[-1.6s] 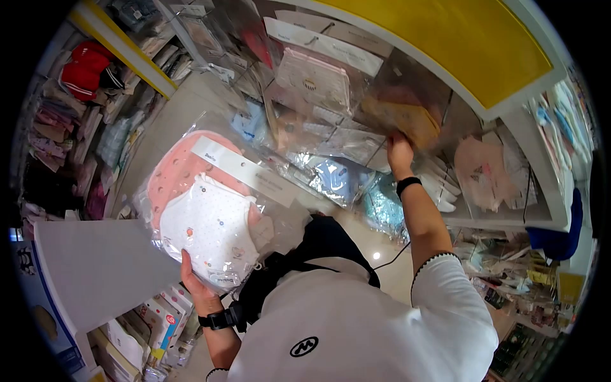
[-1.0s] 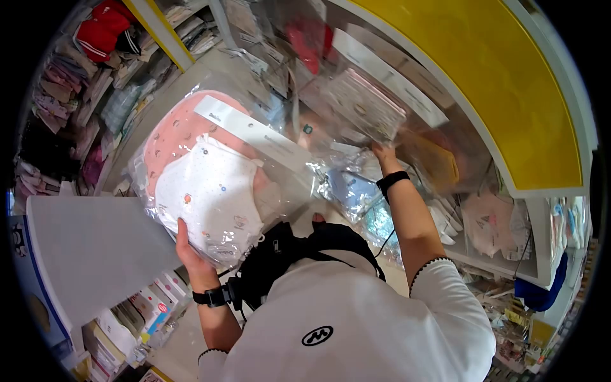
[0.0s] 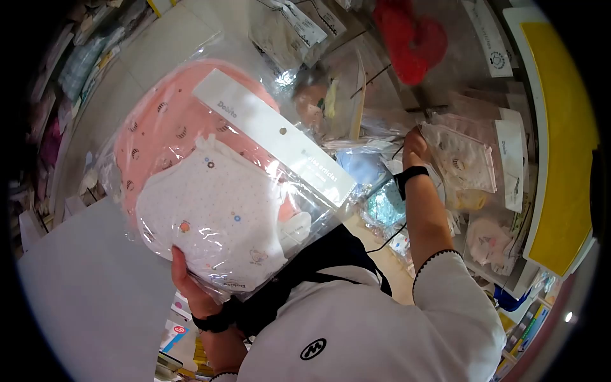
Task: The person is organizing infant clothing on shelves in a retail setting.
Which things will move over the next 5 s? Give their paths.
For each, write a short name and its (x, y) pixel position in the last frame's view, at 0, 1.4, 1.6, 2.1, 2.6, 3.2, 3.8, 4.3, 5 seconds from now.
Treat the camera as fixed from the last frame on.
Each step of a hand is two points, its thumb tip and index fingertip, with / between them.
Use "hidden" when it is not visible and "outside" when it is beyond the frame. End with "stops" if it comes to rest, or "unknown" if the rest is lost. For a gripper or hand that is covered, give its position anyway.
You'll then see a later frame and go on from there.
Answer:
stack of bagged baby belly wraps with pink front: (196, 143) (278, 180) (342, 201) (391, 258) (365, 296) (364, 286) (344, 302) (317, 314) (305, 272)
bagged white patterned belly wrap with header card: (212, 210) (274, 237) (327, 252) (379, 290) (373, 304) (357, 305) (340, 322) (373, 282) (406, 250)
left hand: (171, 247)/(187, 220) (228, 291)/(240, 250) (295, 306)/(297, 264) (366, 332)/(359, 303) (356, 341)/(348, 316) (332, 334)/(329, 307) (308, 340)/(307, 313) (293, 341)/(294, 319) (267, 320)/(272, 298)
right hand: (406, 138)/(407, 139) (438, 193)/(440, 186) (424, 181)/(433, 181) (429, 175)/(423, 176) (429, 173)/(429, 172) (442, 265)/(439, 253) (405, 299)/(401, 286) (437, 284)/(435, 277) (420, 244)/(420, 239)

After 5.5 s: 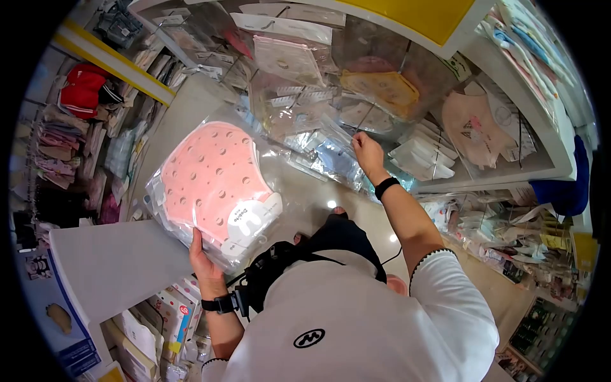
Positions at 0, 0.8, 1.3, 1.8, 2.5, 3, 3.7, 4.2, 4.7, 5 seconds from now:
stack of bagged baby belly wraps with pink front: (215, 183) (218, 185) (209, 198) (209, 204) (219, 197) (227, 191) (225, 195) (207, 199) (162, 218) (139, 219)
bagged white patterned belly wrap with header card: (336, 145) (341, 145) (334, 154) (332, 141) (331, 140) (330, 141) (345, 137) (344, 148) (334, 161) (313, 164)
left hand: (195, 229)/(204, 217) (199, 229)/(207, 216) (196, 243)/(202, 229) (196, 246)/(204, 233) unknown
right hand: (354, 141)/(357, 140) (355, 139)/(359, 138) (355, 141)/(359, 139) (356, 138)/(360, 137) (356, 138)/(359, 138) (355, 139)/(358, 137) (358, 132)/(360, 130) (357, 134)/(360, 132) (345, 149)/(349, 147) (328, 158)/(329, 155)

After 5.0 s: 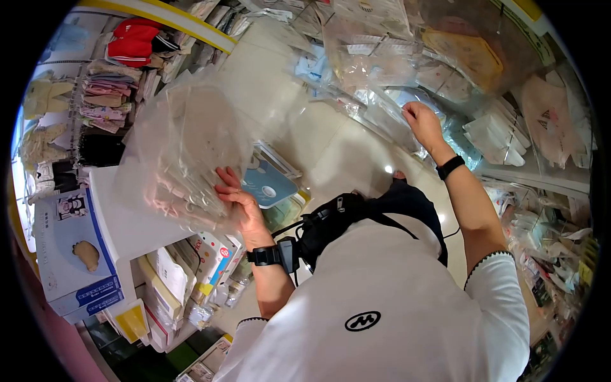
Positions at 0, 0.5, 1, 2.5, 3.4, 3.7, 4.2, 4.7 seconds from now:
stack of bagged baby belly wraps with pink front: (191, 153) (238, 132) (288, 102) (290, 132) (303, 114) (311, 99) (302, 113) (297, 117)
bagged white patterned belly wrap with header card: (390, 117) (337, 150) (336, 154) hidden hidden hidden hidden hidden
bagged white patterned belly wrap with header card: (442, 80) (442, 80) (442, 80) (431, 79) (431, 91) (429, 79) (438, 81) (435, 80)
left hand: (216, 191)/(229, 165) (245, 181)/(250, 164) (288, 165)/(297, 144) (305, 182)/(312, 165) (309, 163)/(319, 148) (314, 148)/(325, 137) (311, 163)/(320, 148) (307, 165)/(316, 150)
right hand: (406, 112)/(407, 110) (347, 141)/(347, 137) (337, 151)/(337, 148) (457, 85)/(455, 79) (454, 87)/(464, 79) (450, 77)/(453, 68) (456, 79)/(468, 69) (458, 74)/(475, 74)

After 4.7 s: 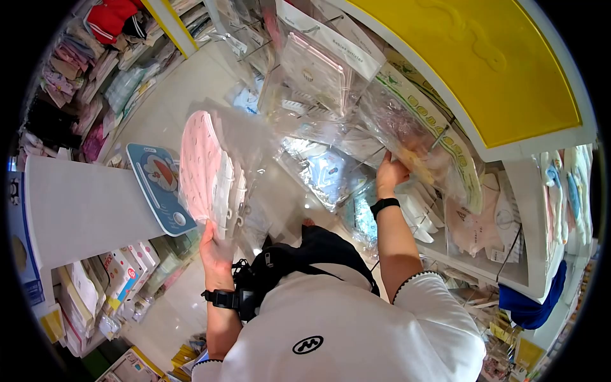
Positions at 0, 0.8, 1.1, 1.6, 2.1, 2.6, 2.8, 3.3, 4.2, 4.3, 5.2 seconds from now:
stack of bagged baby belly wraps with pink front: (208, 172) (217, 180) (219, 183) (214, 190) (215, 186) (195, 187) (182, 188) (205, 166) (256, 130) (261, 129) (272, 143)
bagged white patterned belly wrap with header card: (363, 149) (370, 157) (365, 153) (353, 153) (334, 171) (334, 180) (310, 190) (341, 250) (446, 261) (447, 262) (444, 272)
bagged yellow-trimmed garment with green header: (411, 153) (411, 153) (412, 167) (393, 162) (376, 177) (359, 180) (368, 181) (386, 156) stops
left hand: (208, 222)/(219, 208) (212, 228)/(225, 215) (216, 234)/(228, 220) (212, 239)/(223, 227) (212, 234)/(222, 222) (185, 232)/(195, 221) (172, 230)/(184, 220) (179, 201)/(193, 194) (215, 170)/(233, 165) (219, 170)/(237, 164) (233, 182)/(250, 175)
right hand: (386, 151)/(406, 153) (406, 159)/(409, 155) (388, 163)/(396, 157) (384, 163)/(389, 158) (362, 176)/(364, 168) (346, 185)/(345, 180) (320, 198)/(322, 195) (370, 266)/(372, 263) (496, 290)/(499, 288) (495, 289)/(499, 285) (495, 294)/(498, 293)

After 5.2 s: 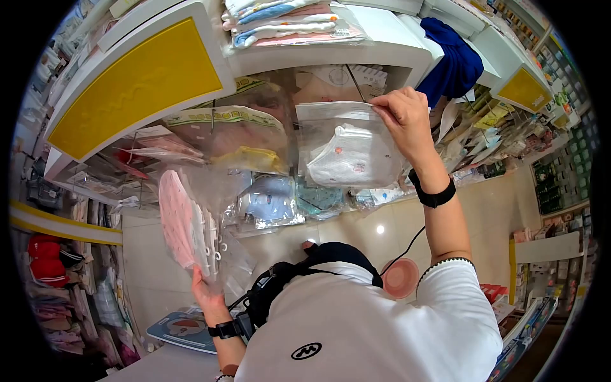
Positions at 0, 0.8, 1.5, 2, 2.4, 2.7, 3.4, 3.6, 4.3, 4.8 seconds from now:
stack of bagged baby belly wraps with pink front: (188, 224) (192, 226) (179, 229) (170, 265) (190, 264) (195, 270) (192, 266) (199, 256) (216, 231) (223, 252)
bagged white patterned belly wrap with header card: hidden hidden hidden (205, 264) (214, 260) (235, 282) (312, 201) (328, 172) (341, 140) (332, 123)
bagged white patterned belly wrap with header card: (348, 153) (343, 151) (337, 112) (336, 117) (336, 117) (336, 117) (336, 117) (336, 117) hidden hidden
left hand: (194, 266)/(199, 253) (199, 268)/(204, 256) (192, 275)/(194, 261) (179, 308)/(179, 296) (196, 308)/(203, 297) (198, 311)/(208, 300) (199, 306)/(206, 293) (204, 297)/(211, 285) (219, 275)/(225, 263) (223, 293)/(226, 282)
right hand: (378, 108)/(378, 104) (376, 107)/(374, 99) (363, 81)/(369, 62) (264, 242)/(253, 236) (214, 324)/(204, 298) (238, 305)/(225, 293) (327, 191)/(324, 186) (364, 154)/(365, 149) (374, 101)/(376, 98) (359, 78)/(363, 70)

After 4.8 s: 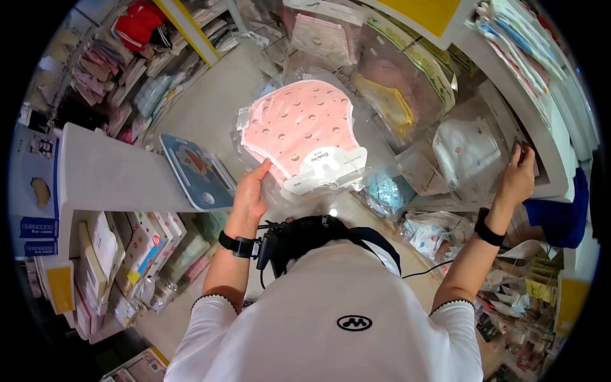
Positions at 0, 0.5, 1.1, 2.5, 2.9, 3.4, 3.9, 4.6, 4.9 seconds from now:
stack of bagged baby belly wraps with pink front: (304, 134) (290, 145) (237, 149) (256, 151) (261, 147) (230, 145) (228, 143) (233, 148) (244, 150)
left hand: (267, 159)/(276, 156) (251, 166)/(262, 164) (217, 163)/(228, 161) (214, 149)/(205, 120) (214, 138)/(201, 111) (237, 163)/(236, 144) (223, 170)/(227, 155) (241, 170)/(239, 155) (243, 175)/(244, 158)
right hand: (517, 145)/(523, 145) (379, 182)/(378, 167) (273, 186)/(248, 155) (273, 178)/(280, 163) (279, 176)/(286, 158) (225, 180)/(238, 153) (230, 184)/(235, 162) (230, 158)/(239, 156) (239, 159)/(245, 159)

